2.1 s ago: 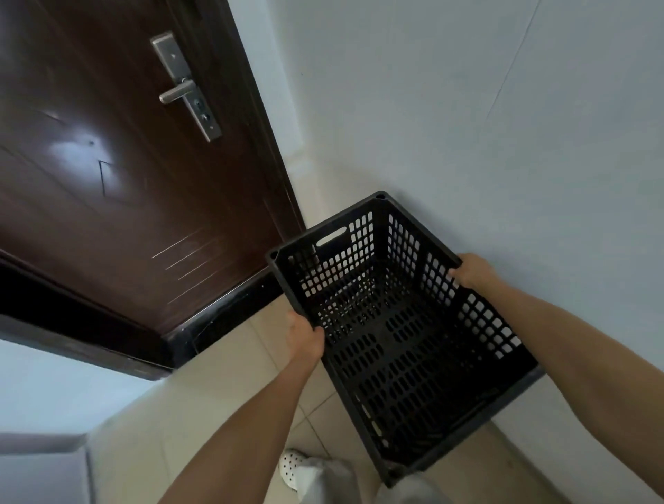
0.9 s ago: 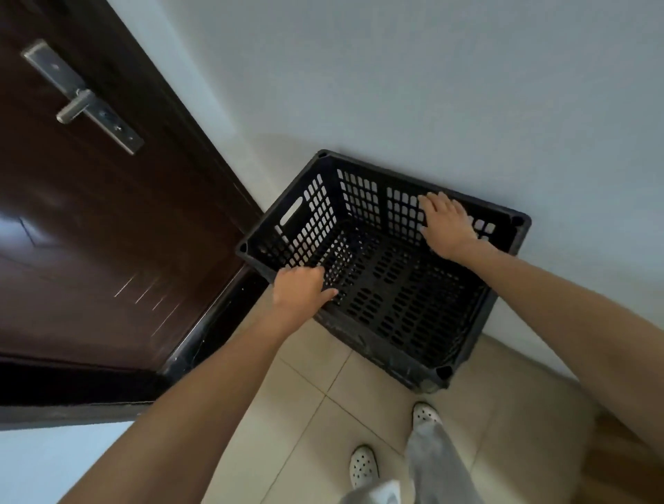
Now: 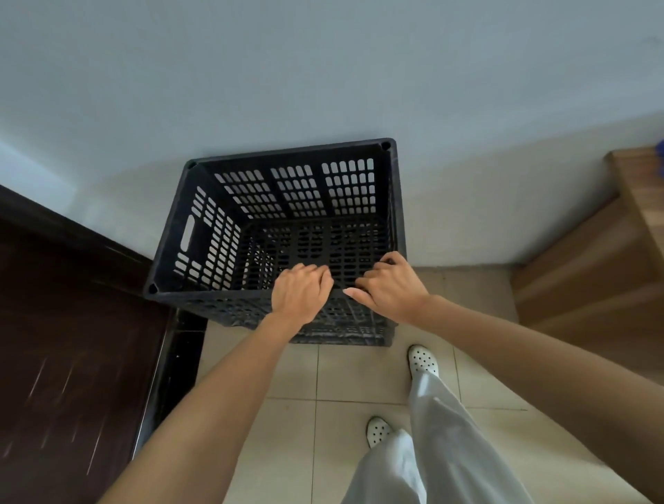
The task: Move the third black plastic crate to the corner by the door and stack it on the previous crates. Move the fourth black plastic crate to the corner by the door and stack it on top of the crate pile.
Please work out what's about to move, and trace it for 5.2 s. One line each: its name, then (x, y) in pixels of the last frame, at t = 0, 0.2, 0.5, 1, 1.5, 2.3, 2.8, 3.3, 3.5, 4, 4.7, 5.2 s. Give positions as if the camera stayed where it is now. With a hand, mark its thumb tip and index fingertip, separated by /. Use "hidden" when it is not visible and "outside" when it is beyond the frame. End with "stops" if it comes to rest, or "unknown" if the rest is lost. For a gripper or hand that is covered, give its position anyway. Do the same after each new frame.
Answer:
left hand: (324, 270)/(318, 281) (327, 269)/(329, 268) (340, 222)/(345, 204) (338, 184)/(348, 143) (324, 182)/(328, 142) (176, 250)/(159, 225) (177, 249)/(156, 220) (99, 370)/(91, 351) (106, 465)/(99, 449) outside unknown
right hand: (347, 288)/(371, 294) (347, 288)/(362, 286) (363, 226)/(363, 199) (362, 190)/(365, 160) (359, 197)/(354, 165) (158, 218)/(161, 203) (157, 219)/(163, 200) (113, 319)/(119, 320) (108, 400)/(118, 403) outside unknown

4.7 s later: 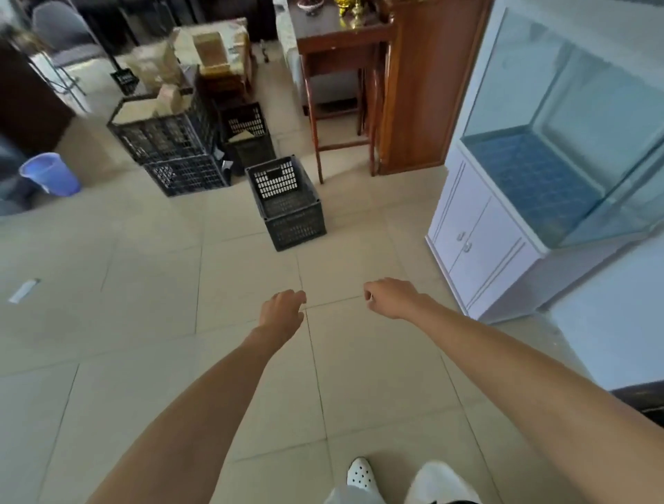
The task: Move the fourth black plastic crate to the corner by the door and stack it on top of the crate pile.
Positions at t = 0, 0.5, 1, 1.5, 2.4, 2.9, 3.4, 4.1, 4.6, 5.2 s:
black plastic crate: (285, 203) (285, 203) (285, 203) (285, 203) (287, 204) (294, 215) (290, 200) (292, 173) (320, 197) (341, 296)
left hand: (300, 310)/(304, 299) (256, 226)/(261, 216) (230, 166)/(234, 159) (234, 140)/(236, 140) (258, 180)/(253, 183) (257, 193)/(255, 193) (249, 162)/(248, 162) (247, 120)/(248, 119) (293, 124)/(297, 123) (355, 203)/(363, 202)
right hand: (374, 299)/(369, 301) (314, 209)/(314, 213) (274, 156)/(278, 159) (270, 134)/(273, 138) (305, 174)/(309, 172) (312, 186)/(317, 186) (311, 165)/(317, 165) (304, 141)/(311, 142) (311, 173)/(319, 177) (306, 298)/(314, 313)

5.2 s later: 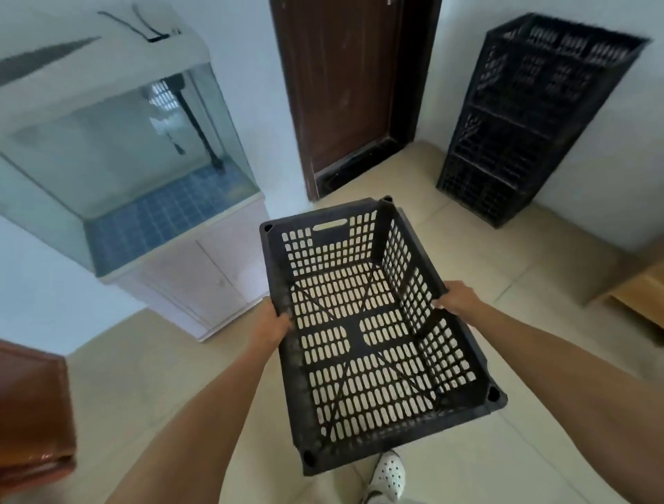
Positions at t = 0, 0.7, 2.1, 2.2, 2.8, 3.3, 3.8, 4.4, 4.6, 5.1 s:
black plastic crate: (368, 333) (452, 144) outside (559, 1) (579, 5) (590, 1) outside outside outside outside
left hand: (290, 313)/(286, 304) (390, 82)/(387, 81) outside outside outside outside outside outside outside outside
right hand: (433, 306)/(437, 297) (525, 103)/(532, 108) outside outside outside outside outside outside outside outside

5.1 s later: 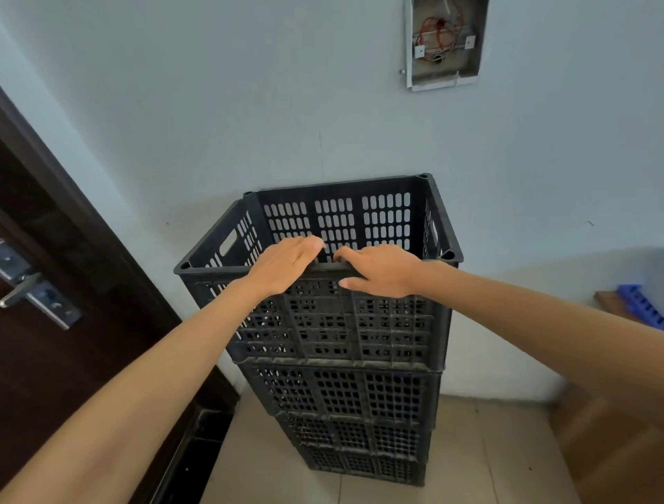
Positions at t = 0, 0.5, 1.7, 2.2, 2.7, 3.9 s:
left hand: (316, 245)/(321, 253) (400, 246)/(399, 226) (367, 199)/(384, 174) (334, 196)/(349, 175) (229, 235)/(205, 213) (230, 240)/(222, 209)
right hand: (341, 279)/(339, 255) (399, 240)/(403, 216) (399, 194)/(401, 169) (390, 179)/(384, 168) (262, 214)/(240, 189) (257, 230)/(250, 212)

